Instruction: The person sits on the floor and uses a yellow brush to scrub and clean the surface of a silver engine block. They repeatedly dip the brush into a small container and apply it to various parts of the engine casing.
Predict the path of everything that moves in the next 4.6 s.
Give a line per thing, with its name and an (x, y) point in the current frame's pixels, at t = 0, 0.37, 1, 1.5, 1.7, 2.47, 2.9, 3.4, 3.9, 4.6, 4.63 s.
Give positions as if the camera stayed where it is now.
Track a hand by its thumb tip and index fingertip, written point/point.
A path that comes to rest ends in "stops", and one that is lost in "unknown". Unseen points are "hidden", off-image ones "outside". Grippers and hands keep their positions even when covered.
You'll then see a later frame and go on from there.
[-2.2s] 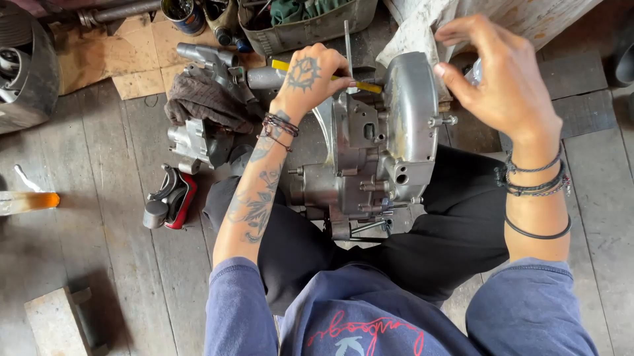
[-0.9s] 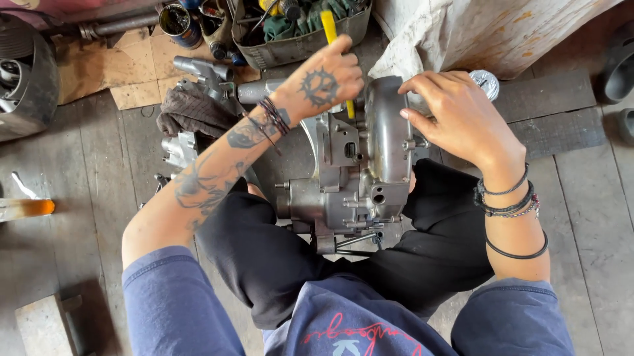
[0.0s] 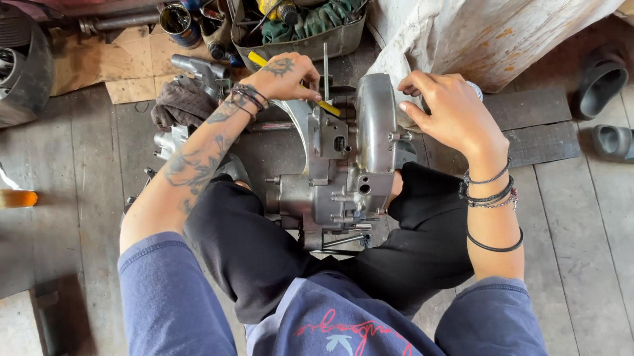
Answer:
yellow-handled wire brush: (295, 85) (294, 81) (317, 85) (306, 88) (309, 81) (317, 87) (310, 85) (313, 101) (301, 66) (312, 85) (317, 82)
left hand: (317, 99)/(312, 92) (319, 93)/(314, 86) (344, 100)/(337, 95) (331, 102)/(324, 94) (332, 96)/(326, 93) (335, 106)/(330, 101) (331, 105)/(327, 100) (339, 101)/(330, 98) (328, 85)/(319, 78) (313, 81)/(309, 49) (317, 83)/(311, 47)
right hand: (409, 107)/(407, 89) (408, 106)/(406, 87) (411, 104)/(409, 86) (411, 104)/(407, 83) (410, 105)/(406, 85) (411, 103)/(408, 74) (410, 104)/(406, 75) (414, 96)/(406, 72) (412, 99)/(408, 79) (419, 88)/(414, 71) (416, 89)/(411, 71)

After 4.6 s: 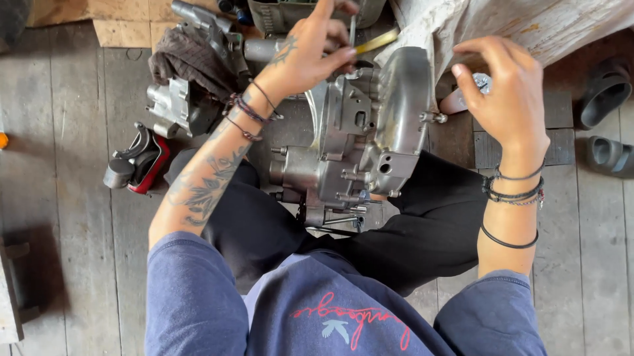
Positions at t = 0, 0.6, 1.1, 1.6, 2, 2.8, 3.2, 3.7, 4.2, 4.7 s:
yellow-handled wire brush: (352, 51) (368, 136) (360, 187) (350, 199) (356, 193) (355, 188) (355, 185) (343, 190) (349, 179) (344, 197)
left hand: (350, 52)/(353, 10) (366, 130)/(368, 75) (318, 124)/(319, 96) (351, 138)/(349, 88) (348, 136)/(348, 95) (349, 134)/(348, 93) (343, 117)/(340, 85) (344, 121)/(341, 88) (342, 119)/(340, 90) (339, 126)/(340, 92)
right hand: (457, 72)/(457, 52) (345, 183)/(371, 152) (357, 199)/(347, 202) (346, 206)/(337, 209) (354, 197)/(346, 203) (352, 194)/(344, 201) (353, 195)/(342, 199) (341, 198)/(333, 203) (346, 190)/(338, 194) (341, 204)/(334, 206)

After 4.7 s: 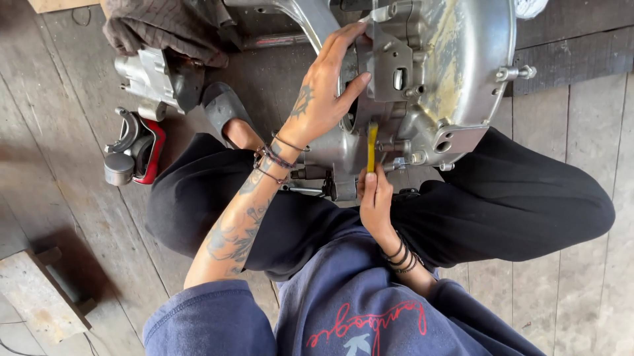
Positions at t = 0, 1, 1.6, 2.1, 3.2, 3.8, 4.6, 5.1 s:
yellow-handled wire brush: (371, 163) (384, 162) (392, 162) (382, 162) (405, 168) (395, 160) (385, 172) (398, 184)
right hand: (370, 173)/(360, 175) (381, 172)/(370, 180) (404, 160)/(387, 168) (394, 156)/(382, 165) (401, 173)/(390, 176) (389, 169)/(384, 170) (385, 178)/(373, 187) (395, 192)/(385, 194)

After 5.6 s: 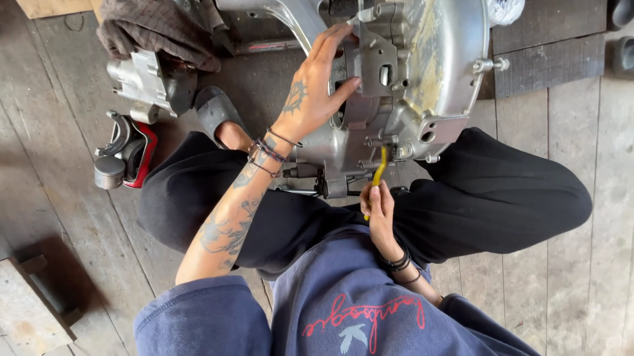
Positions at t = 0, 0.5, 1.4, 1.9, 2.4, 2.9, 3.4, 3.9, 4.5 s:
yellow-handled wire brush: (376, 182) (366, 181) (308, 114) (304, 119) (312, 114) (296, 124) (290, 150) (366, 162) (342, 156)
left hand: (355, 83)/(352, 29) (317, 99)/(317, 85) (333, 112)/(332, 110) (331, 119)/(331, 118) (337, 111)/(337, 111) (324, 123)/(322, 123) (316, 147)/(314, 151) (372, 162)/(341, 128) (284, 90)/(274, 72)
right hand: (374, 188)/(366, 193) (362, 190)/(365, 185) (413, 153)/(413, 141) (406, 157)/(407, 147) (403, 160)/(405, 149) (402, 163)/(403, 153) (403, 159)/(401, 150) (354, 171)/(359, 156) (342, 162)/(331, 142)

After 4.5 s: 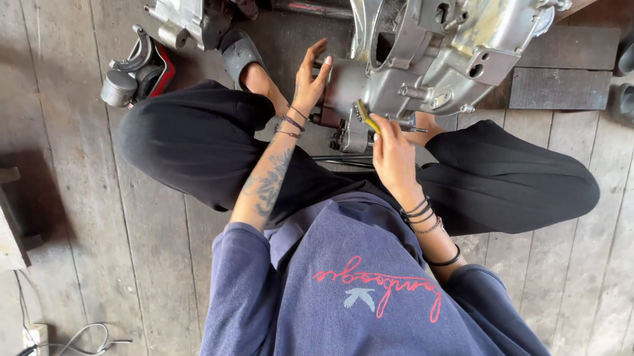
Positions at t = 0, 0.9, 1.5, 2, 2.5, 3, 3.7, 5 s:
yellow-handled wire brush: (381, 132) (353, 88) (358, 124) (395, 136) outside outside outside outside
left hand: (331, 60)/(325, 41) (324, 63)/(334, 55) (325, 63)/(337, 58) (329, 64)/(329, 50) (380, 36)/(397, 15) outside outside outside
right hand: (379, 138)/(374, 115) (349, 90)/(349, 69) (354, 127)/(349, 108) (380, 138)/(380, 103) outside outside outside/(585, 1) outside

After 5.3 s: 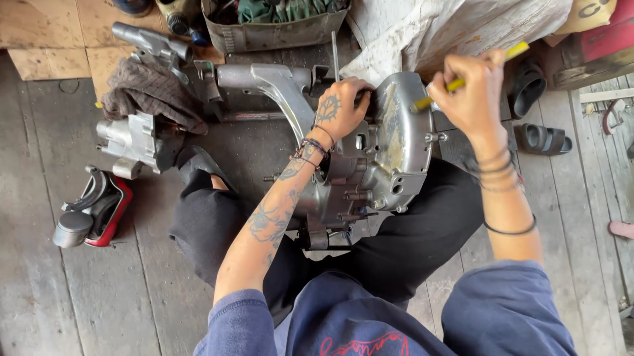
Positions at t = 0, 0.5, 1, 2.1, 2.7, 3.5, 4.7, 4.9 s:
yellow-handled wire brush: (470, 77) (438, 48) (411, 86) (480, 153) (483, 155) (480, 172) (466, 172) (488, 174)
right hand: (437, 73)/(447, 90) (403, 55)/(408, 63) (397, 105)/(400, 116) (443, 140)/(446, 158) (434, 161)/(461, 157) (412, 179)/(454, 181) (396, 173)/(439, 176) (425, 172)/(464, 178)

